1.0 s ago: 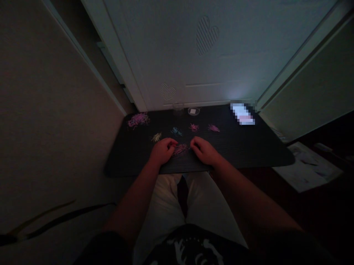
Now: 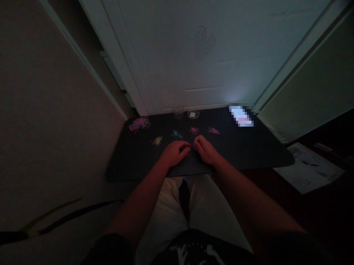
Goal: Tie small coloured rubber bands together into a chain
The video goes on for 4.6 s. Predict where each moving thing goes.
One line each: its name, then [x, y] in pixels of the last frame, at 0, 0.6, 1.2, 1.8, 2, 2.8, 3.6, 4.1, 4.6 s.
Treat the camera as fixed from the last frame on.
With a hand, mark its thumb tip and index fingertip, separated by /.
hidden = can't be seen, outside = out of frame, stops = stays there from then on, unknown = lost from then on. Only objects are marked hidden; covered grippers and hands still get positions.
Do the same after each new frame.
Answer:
right hand: [195, 143]/[195, 146] [191, 147]/[191, 147] [191, 147]/[190, 147] [206, 132]/[203, 134] [230, 110]/[227, 110] [248, 116]/[249, 113] [246, 122]/[245, 113] stops

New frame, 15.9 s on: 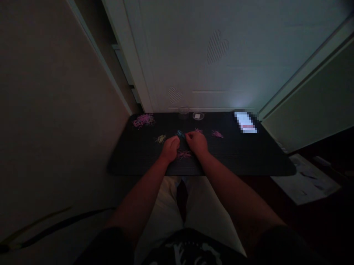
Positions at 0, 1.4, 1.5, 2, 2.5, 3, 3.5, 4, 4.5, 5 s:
short chain of coloured rubber bands: [180, 138] [178, 143] [178, 144] [182, 144] [188, 147] stops
small pink rubber band: hidden [182, 157] [181, 157] [190, 146] [190, 146] hidden hidden hidden hidden hidden
left hand: [179, 139]/[177, 147] [177, 138]/[172, 146] [177, 138]/[173, 146] [181, 143]/[181, 148] [188, 149]/[187, 149] [187, 147]/[186, 147] stops
right hand: [186, 135]/[185, 136] [184, 160]/[181, 159] [184, 159]/[181, 159] [193, 147]/[192, 147] [192, 148]/[190, 148] [192, 149]/[190, 147] stops

